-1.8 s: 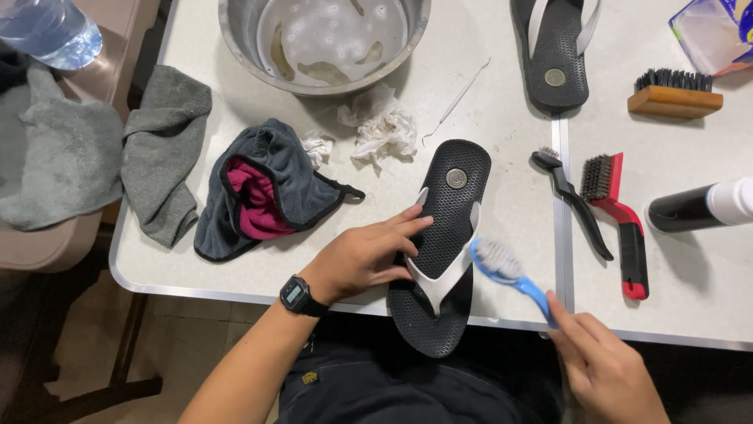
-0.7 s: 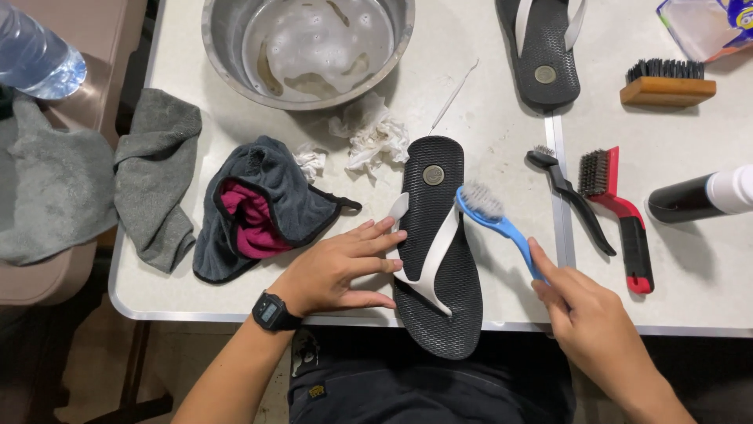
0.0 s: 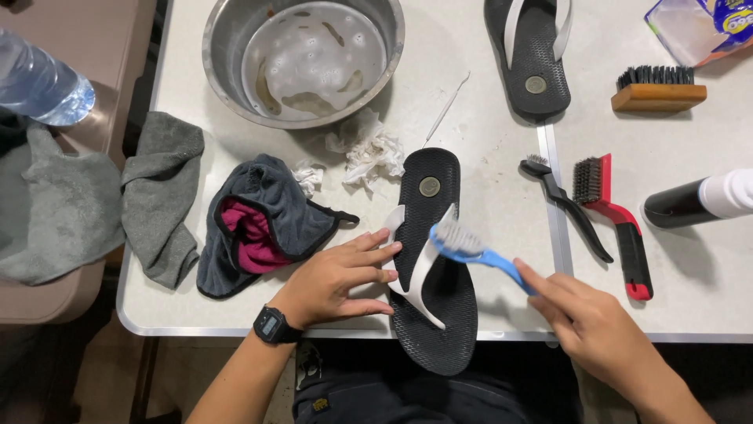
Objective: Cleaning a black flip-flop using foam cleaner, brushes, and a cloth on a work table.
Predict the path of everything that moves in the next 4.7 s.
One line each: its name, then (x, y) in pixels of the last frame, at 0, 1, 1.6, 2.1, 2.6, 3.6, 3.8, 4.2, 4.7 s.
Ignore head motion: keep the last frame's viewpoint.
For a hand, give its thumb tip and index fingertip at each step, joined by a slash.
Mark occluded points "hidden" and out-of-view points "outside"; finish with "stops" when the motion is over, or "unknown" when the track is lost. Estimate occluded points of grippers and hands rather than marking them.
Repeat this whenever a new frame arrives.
blue long-handled brush: (518, 273) (545, 253) stops
white tissue: hidden outside (736, 15) (717, 34) outside (513, 372) (520, 234) (460, 226) (455, 246)
yellow and purple tissue pack: (702, 26) (702, 26) (730, 22) (714, 24) outside (680, 10) stops
left hand: (391, 313)/(394, 282) (363, 275)/(362, 246) (368, 273)/(364, 256) (367, 274)/(364, 259) (366, 272)/(363, 254) (463, 379)/(458, 353) (422, 301)/(425, 280) (419, 248)/(433, 233) (414, 253)/(429, 233)
right hand: (536, 307)/(519, 259) outside outside (733, 41)/(707, 57) outside (528, 343)/(507, 318) (572, 229)/(544, 203) (482, 243)/(460, 211) (464, 290)/(447, 250)

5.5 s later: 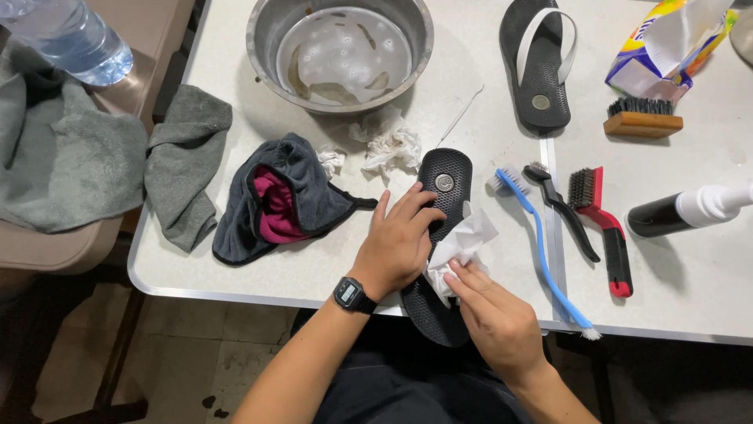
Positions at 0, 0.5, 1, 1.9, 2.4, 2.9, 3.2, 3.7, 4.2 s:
white tissue: (459, 251) (456, 271) (504, 291) (453, 271) (491, 247) (456, 316) (430, 311) (472, 308) (453, 316)
right hand: (461, 288)/(447, 274) (458, 314)/(445, 304) (529, 310)/(525, 298) (470, 281)/(454, 265) (513, 246)/(502, 235) (461, 323)/(460, 315) (437, 313)/(431, 303) (482, 319)/(479, 308) (454, 316)/(447, 309)

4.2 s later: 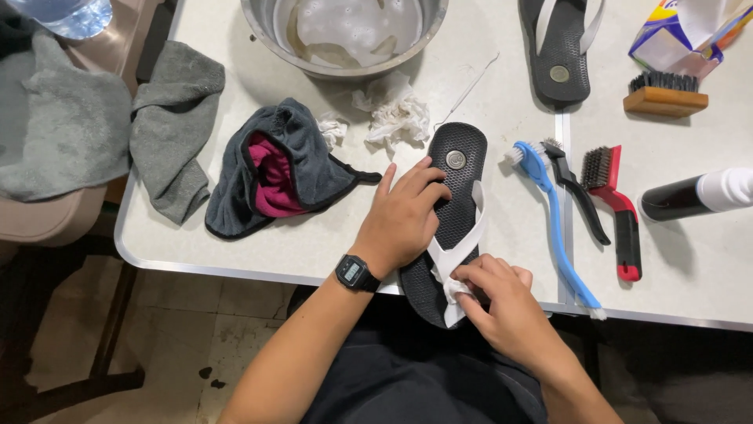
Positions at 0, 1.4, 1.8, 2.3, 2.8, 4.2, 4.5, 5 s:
black flip-flop with white straps: (447, 225) (450, 228) (453, 231) (451, 231) (453, 233) (458, 233) (446, 237) (424, 196)
white tissue: (455, 296) (519, 202) (515, 199) (474, 187) (459, 205) (468, 282) (508, 293) (504, 278)
left hand: (427, 211)/(446, 200) (425, 214)/(446, 202) (464, 231)/(448, 238) (446, 236)/(437, 245) (451, 242)/(437, 249) (453, 243)/(445, 211) (469, 341)/(420, 250) (350, 268)/(393, 234)
right hand: (457, 295)/(450, 288) (529, 209)/(529, 199) (520, 214)/(520, 202) (486, 195)/(486, 187) (467, 216)/(466, 207) (484, 296)/(475, 283) (515, 301)/(513, 294) (515, 290)/(509, 281)

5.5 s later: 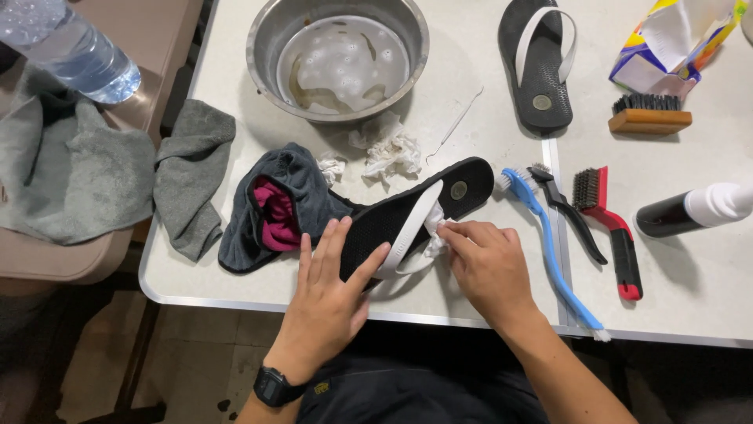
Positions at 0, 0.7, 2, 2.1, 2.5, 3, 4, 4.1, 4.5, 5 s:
black flip-flop with white straps: (409, 224) (401, 224) (417, 236) stops
white tissue: (433, 233) (396, 265) (404, 279) (418, 282) (408, 241) (387, 262) (384, 264) (385, 263) (387, 267) (379, 267)
left hand: (363, 293)/(387, 246) (387, 273)/(378, 240) (392, 276)/(370, 281) (391, 275)/(369, 279) (396, 300)/(366, 234) (380, 278)/(370, 263) (380, 285)/(369, 263) (390, 293)/(367, 258) (372, 278)/(364, 273) (373, 278)/(366, 260)
right hand: (451, 245)/(440, 231) (405, 271)/(396, 265) (406, 284)/(415, 275) (419, 283)/(422, 276) (417, 252)/(417, 238) (384, 281)/(385, 282) (390, 275)/(389, 267) (384, 280)/(381, 263) (388, 282)/(384, 268) (382, 278)/(378, 271)

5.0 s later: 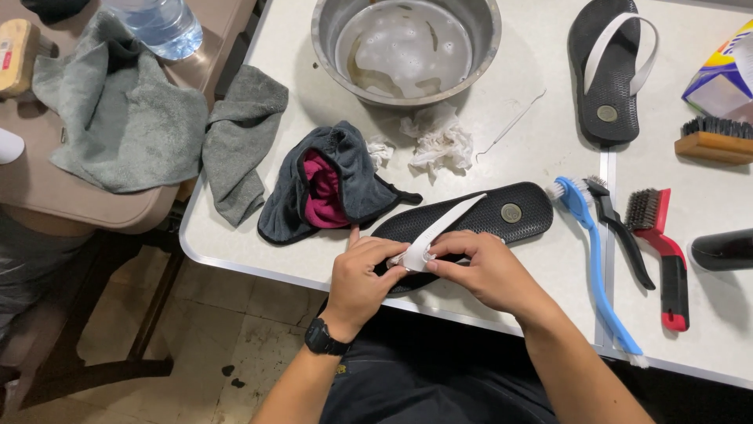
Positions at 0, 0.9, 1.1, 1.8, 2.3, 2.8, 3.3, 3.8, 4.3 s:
white tissue: (421, 258) (423, 260) (424, 260) (417, 266) (464, 267) (559, 256) (563, 251) (574, 256) (572, 251)
left hand: (413, 267)/(408, 249) (411, 269)/(405, 260) (413, 268)/(411, 256) (413, 248)/(423, 243) (415, 243)/(423, 246) (411, 253)/(411, 250) (445, 279)/(449, 224) (429, 232)/(430, 223) (425, 229)/(432, 219)
right hand: (424, 269)/(420, 261) (415, 272)/(428, 266) (429, 263)/(423, 261) (428, 269)/(413, 257) (487, 262)/(472, 265) (579, 247)/(568, 235) (586, 244)/(577, 232) (593, 248)/(581, 235) (595, 244)/(599, 229)

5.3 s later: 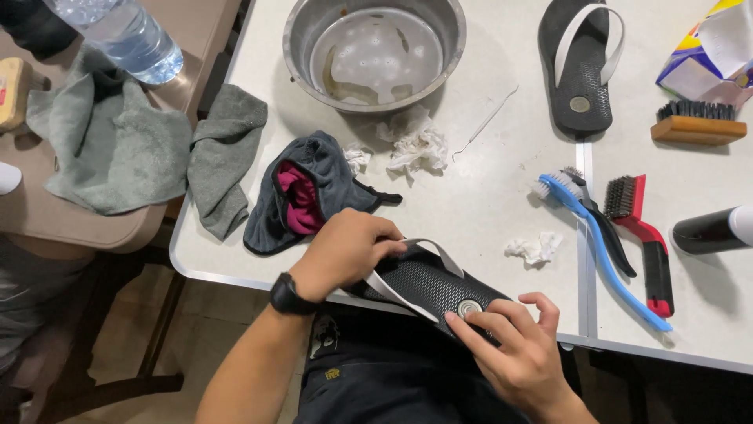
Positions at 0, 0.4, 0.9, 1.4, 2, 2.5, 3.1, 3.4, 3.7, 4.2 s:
black flip-flop with white straps: (424, 283) (419, 282) (435, 293) (448, 297) (464, 275) (475, 265) (469, 265) stops
black foam cleaner bottle with white pump: (719, 230) (719, 230) (719, 230) (719, 230) (719, 230) (740, 228) (514, 251) (503, 245) stops
left hand: (406, 247)/(400, 249) (416, 239)/(394, 254) (407, 258)/(428, 244) (442, 256)/(448, 271) (456, 237)/(471, 244) (458, 232)/(471, 234) (452, 230)/(470, 236) (457, 231)/(474, 231) stops
right hand: (475, 326)/(452, 316) (457, 289)/(457, 254) (461, 267)/(448, 265) (457, 260)/(454, 244) (475, 231)/(474, 215) (701, 212)/outside (507, 259)/(510, 207) (497, 243)/(497, 204) stops

